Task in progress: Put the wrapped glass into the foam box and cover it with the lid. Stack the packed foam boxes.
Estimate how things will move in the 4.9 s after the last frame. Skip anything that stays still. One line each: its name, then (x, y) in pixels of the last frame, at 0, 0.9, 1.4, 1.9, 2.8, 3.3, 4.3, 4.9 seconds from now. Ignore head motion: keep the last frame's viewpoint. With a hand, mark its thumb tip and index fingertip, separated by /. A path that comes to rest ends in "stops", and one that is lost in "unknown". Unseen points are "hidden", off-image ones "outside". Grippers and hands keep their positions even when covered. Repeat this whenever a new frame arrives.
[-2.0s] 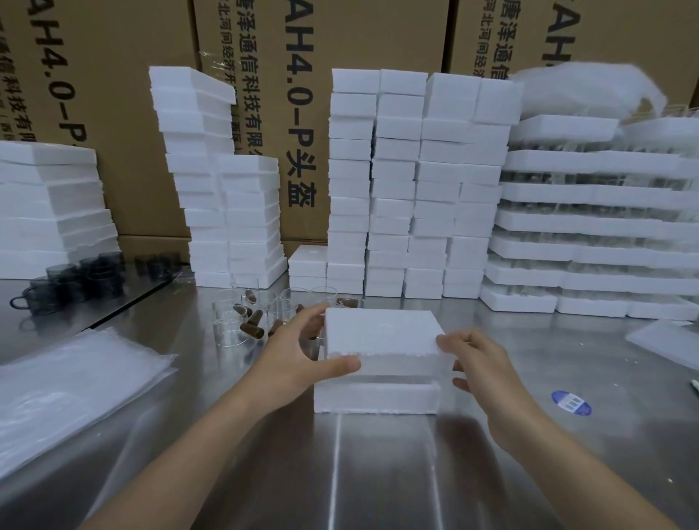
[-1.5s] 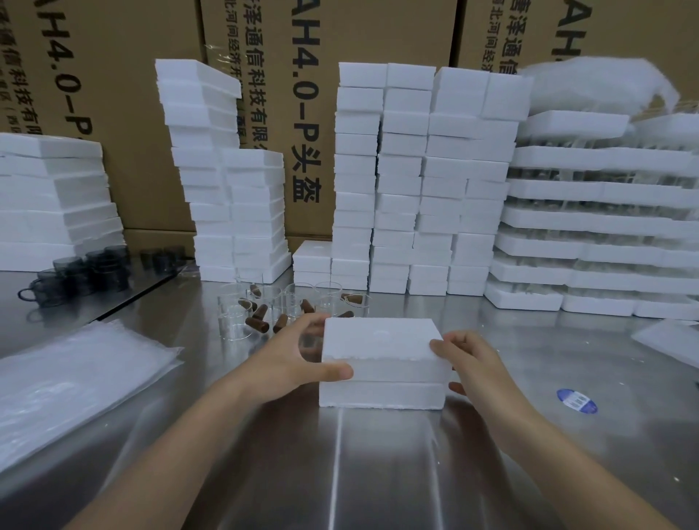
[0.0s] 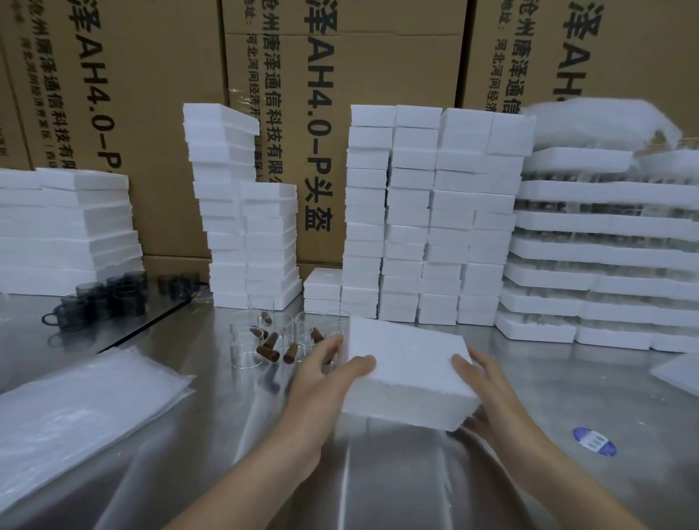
white foam box lid: (408, 361) (305, 234) hidden hidden (324, 252) stops
white foam box base: (404, 409) (307, 265) hidden hidden (323, 275) stops
white foam box base: (220, 118) (220, 118) (220, 118) (220, 118) (220, 118) hidden hidden (456, 359)
white foam box lid: (221, 138) (221, 138) (221, 138) (221, 138) (221, 138) hidden hidden (454, 403)
left hand: (376, 359)/(353, 330) (309, 234)/(289, 252) unknown
right hand: (449, 361)/(453, 348) (445, 395)/(445, 377) unknown

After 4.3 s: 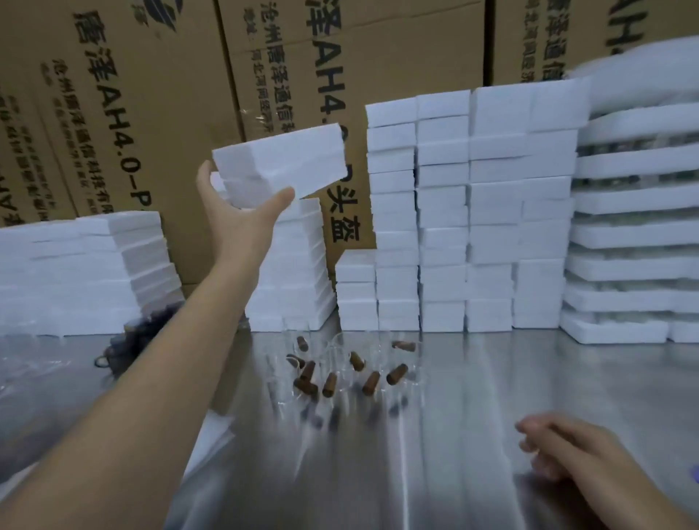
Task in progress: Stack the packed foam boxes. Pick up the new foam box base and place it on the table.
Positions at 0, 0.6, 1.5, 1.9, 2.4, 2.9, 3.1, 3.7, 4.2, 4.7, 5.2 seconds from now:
white foam box base: hidden (527, 399) (517, 424) (473, 411) (439, 430) (438, 461) (439, 467) (450, 473) stops
white foam box lid: hidden (531, 451) (526, 479) (522, 469) (576, 444) (598, 442) (619, 453) stops
glass cup with wooden handle: (287, 386) (287, 386) (287, 386) (287, 386) (287, 386) (287, 386) (287, 386) (285, 388) (271, 389) (282, 389) (392, 302)

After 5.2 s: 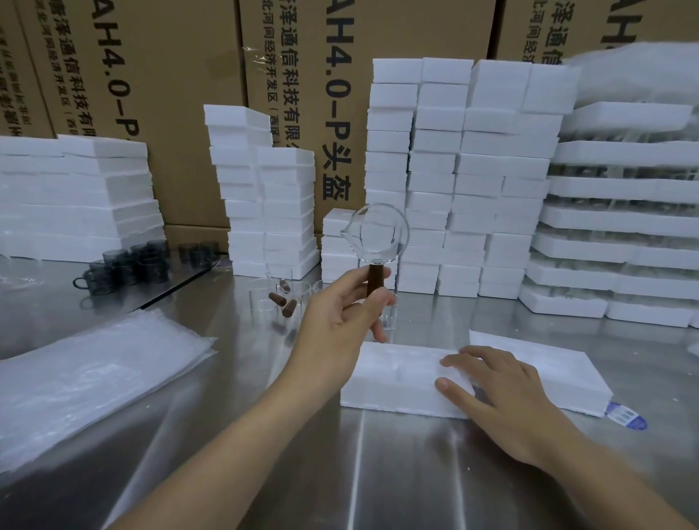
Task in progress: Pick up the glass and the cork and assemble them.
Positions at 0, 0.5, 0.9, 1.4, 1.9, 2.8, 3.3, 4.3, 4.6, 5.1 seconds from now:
glass cup with wooden handle: (378, 235) (378, 240) (367, 240) (363, 240) (363, 241) (323, 247) (368, 254) (359, 247) (387, 261) (431, 335)
left hand: (381, 289)/(387, 275) (380, 293)/(389, 279) (368, 289)/(376, 275) (365, 288)/(371, 275) (365, 289)/(372, 275) (340, 287)/(325, 310) (367, 300)/(352, 318) (361, 295)/(347, 312) (367, 291)/(364, 317) (391, 320)/(371, 354)
right hand: (449, 378)/(440, 363) (448, 380)/(439, 365) (448, 379)/(439, 365) (448, 378)/(439, 365) (448, 379)/(439, 366) (447, 379)/(439, 366) (447, 379)/(440, 366) (448, 379)/(439, 365) (447, 377)/(440, 361) (420, 379)/(440, 304)

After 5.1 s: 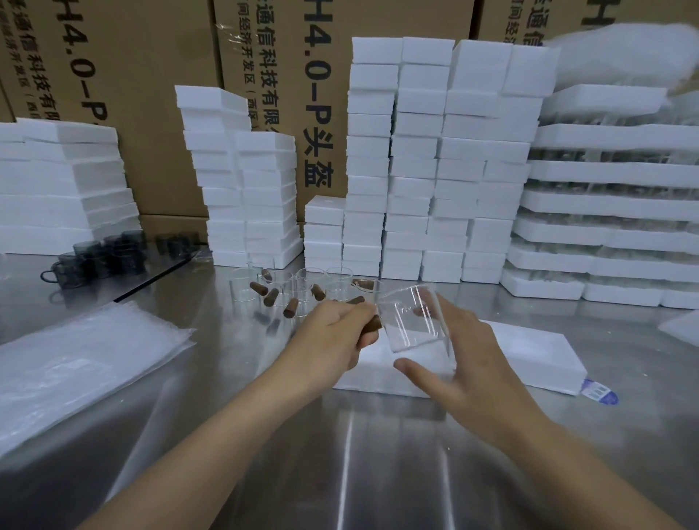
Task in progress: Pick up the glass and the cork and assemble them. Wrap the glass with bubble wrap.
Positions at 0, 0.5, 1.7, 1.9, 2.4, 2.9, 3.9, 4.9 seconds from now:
glass cup with wooden handle: (410, 318) (398, 331) (401, 317) (401, 306) (397, 316) (376, 319) (412, 306) (421, 302)
bubble wrap bag: (81, 367) (81, 367) (81, 367) (81, 367) (81, 367) (81, 367) (52, 366) (74, 364)
left hand: (371, 305)/(351, 340) (364, 288)/(370, 291) (401, 343)/(395, 279) (395, 332)/(384, 280) (399, 342)/(386, 285) (367, 342)/(388, 298) (117, 337)/(87, 334) (130, 327)/(119, 335)
right hand: (400, 363)/(420, 288) (396, 363)/(412, 305) (407, 346)/(422, 291) (411, 341)/(451, 265) (408, 347)/(419, 296) (411, 337)/(406, 343) (444, 315)/(428, 335) (452, 310)/(436, 328)

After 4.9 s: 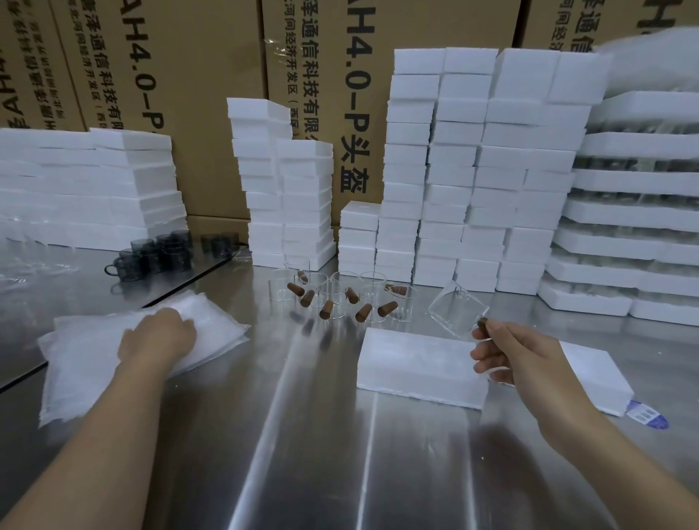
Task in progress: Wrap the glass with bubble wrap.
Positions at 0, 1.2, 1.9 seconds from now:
glass cup with wooden handle: (458, 310) (428, 314) (422, 318)
bubble wrap bag: (137, 350) (406, 317) (412, 298)
left hand: (182, 319)/(171, 326) (378, 286)/(385, 290) (455, 340)/(458, 332)
right hand: (489, 320)/(472, 337) (444, 340)/(437, 362) (449, 345)/(442, 356)

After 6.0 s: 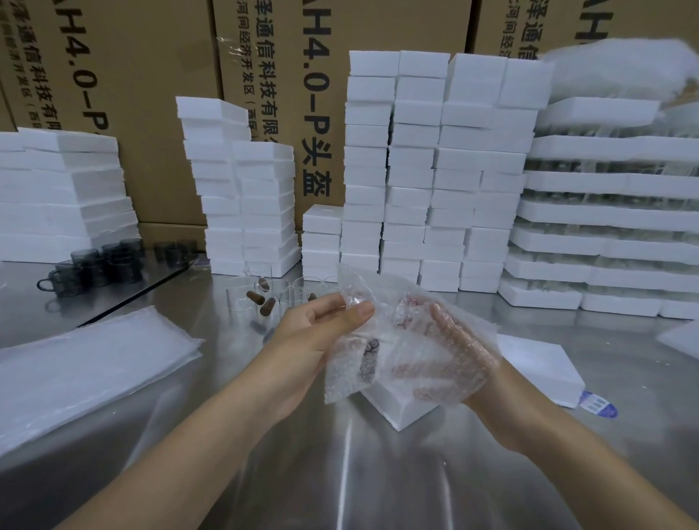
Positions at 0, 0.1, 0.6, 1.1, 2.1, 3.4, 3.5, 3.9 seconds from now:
glass cup with wooden handle: (388, 328) (385, 326) (382, 328) (387, 331) (377, 335) (373, 342) (376, 341) (381, 346)
bubble wrap bag: (406, 337) (405, 334) (404, 333) (409, 326) (382, 342) (374, 352) (377, 351) (379, 357)
left hand: (366, 309)/(362, 302) (360, 301)/(367, 302) (356, 296)/(368, 304) (373, 306)/(378, 309) (364, 299)/(391, 316) (371, 312)/(396, 324) (373, 313)/(396, 324) (386, 314)/(401, 312)
right hand: (440, 317)/(412, 293) (428, 310)/(411, 288) (413, 330)/(463, 257) (445, 332)/(426, 310) (397, 372)/(401, 337) (397, 350)/(389, 342) (398, 350)/(392, 335) (398, 348)/(395, 364)

